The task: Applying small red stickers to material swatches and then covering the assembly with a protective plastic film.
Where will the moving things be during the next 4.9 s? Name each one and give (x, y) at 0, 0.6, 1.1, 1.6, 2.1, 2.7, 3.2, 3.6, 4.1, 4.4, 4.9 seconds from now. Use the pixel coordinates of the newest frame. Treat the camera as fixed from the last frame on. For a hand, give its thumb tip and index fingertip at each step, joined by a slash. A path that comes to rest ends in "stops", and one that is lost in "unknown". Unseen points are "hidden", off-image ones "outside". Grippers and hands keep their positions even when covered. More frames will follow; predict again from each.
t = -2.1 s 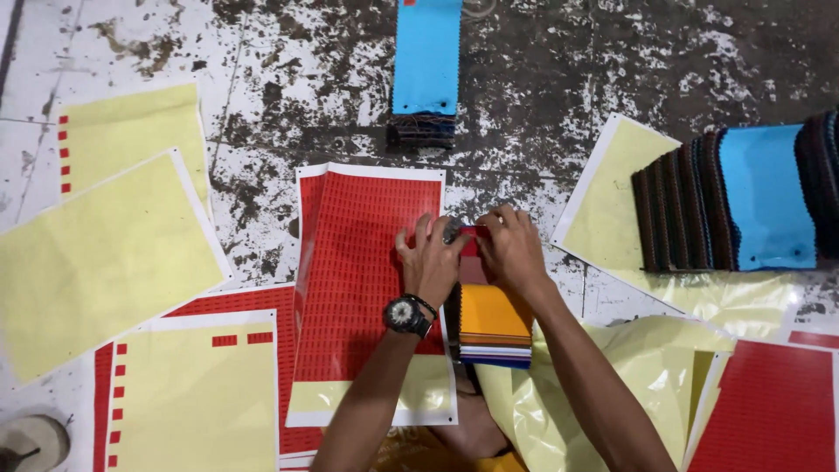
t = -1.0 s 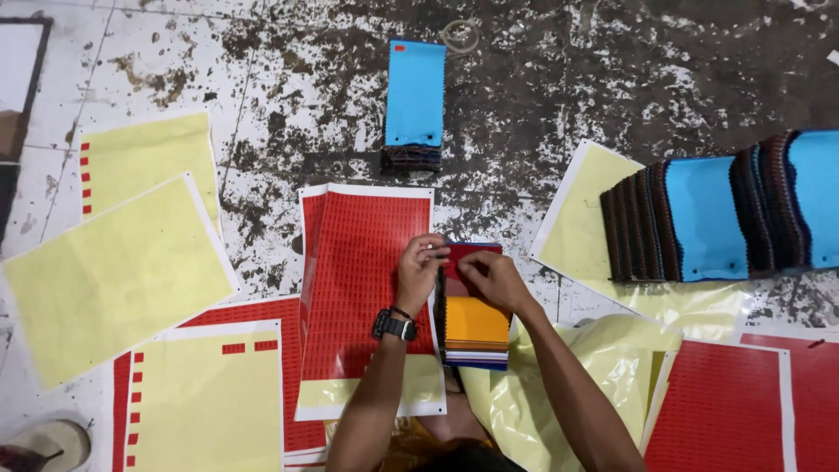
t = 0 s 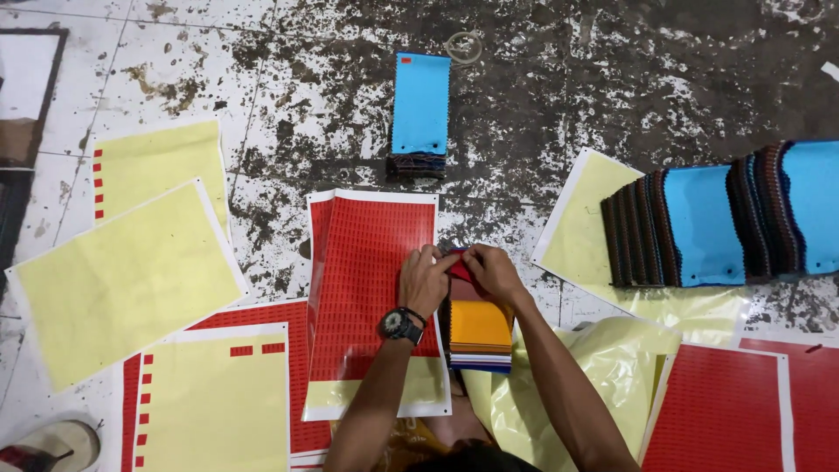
left hand: (442, 270)/(457, 258) (439, 273)/(451, 259) (432, 278)/(443, 263) (427, 267)/(428, 253) (439, 251)/(444, 244) (467, 232)/(488, 239) (440, 262)/(444, 244) (457, 261)/(451, 244) (441, 254)/(434, 241) (418, 246)/(425, 247) (456, 265)/(462, 261)
right hand: (465, 258)/(464, 261) (471, 259)/(471, 259) (472, 269)/(472, 256) (479, 265)/(480, 263) (472, 285)/(471, 282) (469, 279)/(467, 278) (473, 266)/(469, 268) (466, 266)/(466, 264) (480, 256)/(482, 255) (486, 275)/(484, 270) (474, 301)/(465, 269)

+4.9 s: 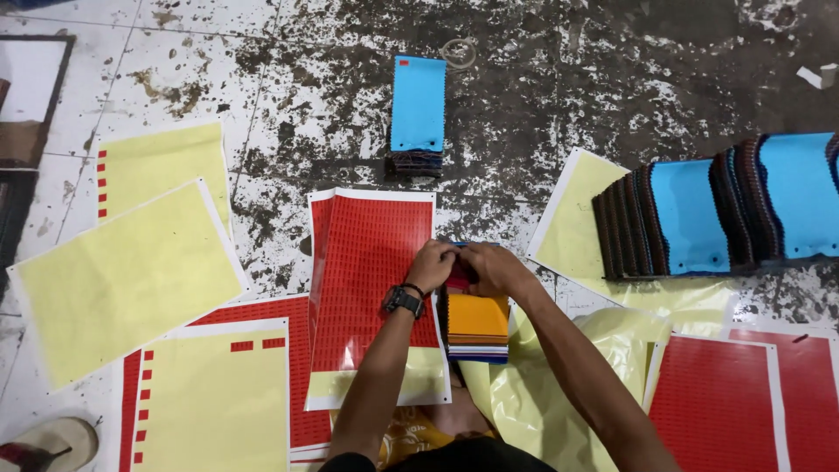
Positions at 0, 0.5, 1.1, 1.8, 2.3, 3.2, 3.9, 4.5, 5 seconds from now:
left hand: (453, 256)/(460, 252) (450, 238)/(447, 250) (452, 261)/(462, 252) (454, 264)/(457, 243) (611, 361)/(628, 353) (672, 377)/(668, 359) (656, 369)/(660, 352) (663, 369)/(656, 344) (666, 360)/(662, 334)
right hand: (471, 291)/(462, 261) (481, 270)/(470, 253) (484, 326)/(477, 318) (474, 358)/(478, 320) (677, 380)/(677, 374) (657, 374)/(665, 370) (650, 358)/(658, 357) (662, 375)/(652, 365) (651, 350)/(660, 352)

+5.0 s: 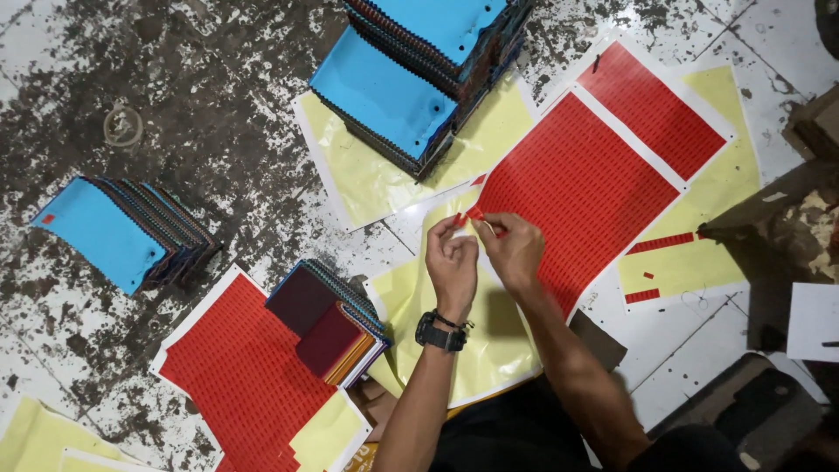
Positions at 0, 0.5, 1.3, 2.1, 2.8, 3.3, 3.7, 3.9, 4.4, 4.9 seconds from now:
small red sticker: hidden hidden hidden hidden (270, 387) (266, 369) (277, 313) (284, 308) hidden hidden
left hand: (474, 239)/(457, 219) (472, 238)/(445, 210) (471, 235)/(439, 207) (329, 311)/(321, 282) (247, 393)/(275, 381) (228, 386)/(250, 365) (265, 343)/(257, 330) (274, 340)/(267, 327) (273, 332)/(272, 314) (280, 341)/(256, 321)
right hand: (476, 226)/(485, 219) (482, 231)/(482, 208) (478, 229)/(477, 211) (375, 345)/(381, 322) (284, 384)/(280, 384) (284, 360)/(287, 359) (284, 310)/(286, 307) (291, 304)/(294, 305) (296, 302)/(298, 301) (289, 297)/(295, 294)

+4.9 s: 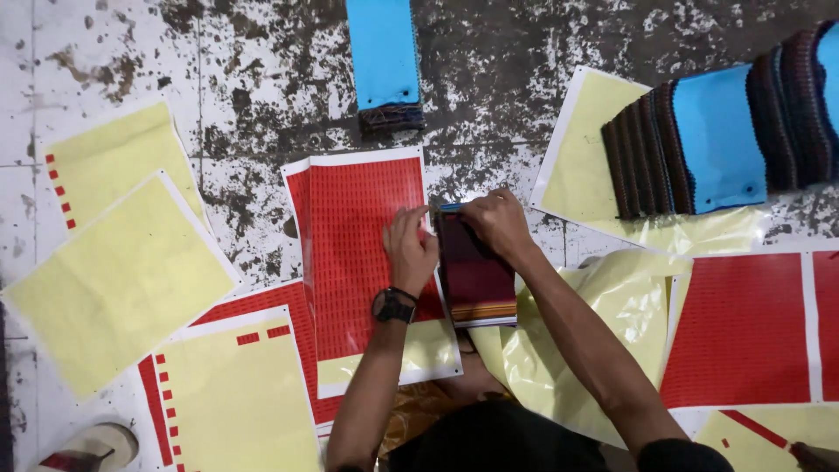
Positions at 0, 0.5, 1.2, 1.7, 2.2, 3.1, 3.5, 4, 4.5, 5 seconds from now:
small red sticker: hidden hidden hidden hidden hidden hidden hidden hidden (431, 222) (448, 223)
left hand: (429, 239)/(427, 208) (431, 241)/(436, 209) (434, 237)/(438, 202) (433, 229)/(446, 216) (422, 232)/(427, 204) (426, 231)/(437, 210) (432, 230)/(445, 216) (432, 233)/(447, 216) (418, 216)/(420, 190) (436, 221)/(441, 193)
right hand: (463, 212)/(469, 214) (454, 231)/(451, 221) (459, 225)/(454, 222) (453, 217)/(456, 219) (465, 209)/(470, 215) (459, 213)/(456, 217) (455, 216)/(457, 217) (465, 215)/(465, 208) (468, 240)/(469, 231) (458, 225)/(454, 223)

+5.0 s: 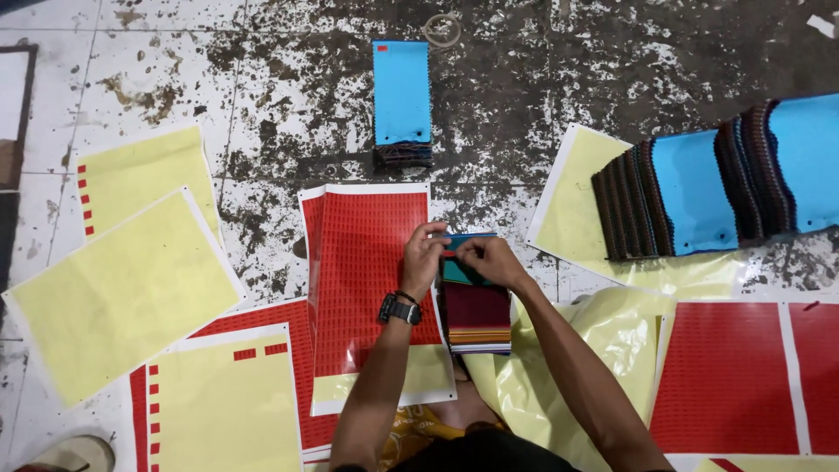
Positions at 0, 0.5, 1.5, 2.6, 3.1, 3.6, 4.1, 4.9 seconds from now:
left hand: (438, 249)/(444, 224) (439, 250)/(449, 229) (443, 257)/(456, 250) (436, 247)/(437, 235) (450, 251)/(440, 235) (449, 250)/(439, 236) (451, 259)/(462, 252) (456, 282)/(459, 265)
right hand: (458, 255)/(454, 253) (459, 257)/(451, 254) (471, 252)/(466, 237) (463, 257)/(460, 256) (456, 253)/(456, 254) (472, 250)/(472, 246) (477, 289)/(478, 281) (479, 287)/(467, 259)

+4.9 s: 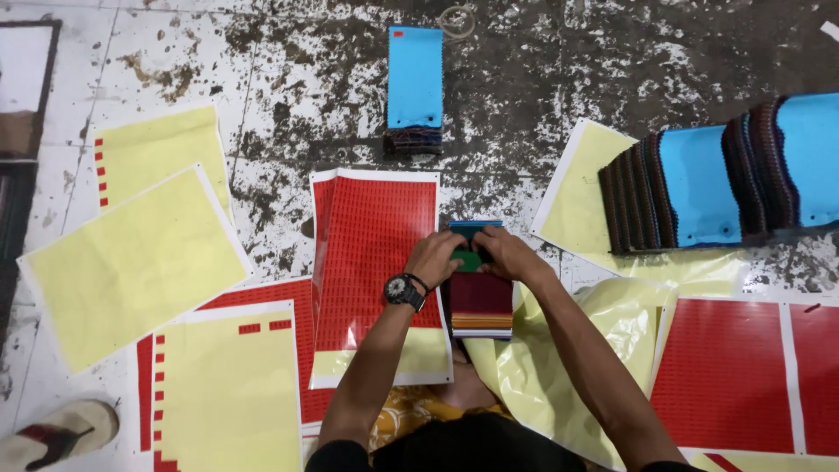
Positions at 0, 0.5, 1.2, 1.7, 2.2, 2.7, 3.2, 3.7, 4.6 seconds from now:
creased red sticker sheet: (378, 277) (378, 277) (388, 299) (388, 302) (385, 305) (388, 301) (387, 297) (388, 295) (389, 291)
left hand: (461, 261)/(465, 244) (409, 289)/(416, 276) (328, 380)/(302, 367) (376, 408)/(356, 398) (378, 399)/(369, 394) (376, 423)/(370, 400) (370, 389)/(373, 377) (361, 410)/(355, 417) (380, 398)/(376, 392)
right hand: (483, 268)/(472, 240) (449, 358)/(432, 336) (443, 415)/(438, 407) (443, 423)/(438, 414) (388, 395)/(387, 377) (384, 386)/(385, 375) (380, 381)/(388, 362) (397, 388)/(396, 378) (384, 376)/(381, 363)

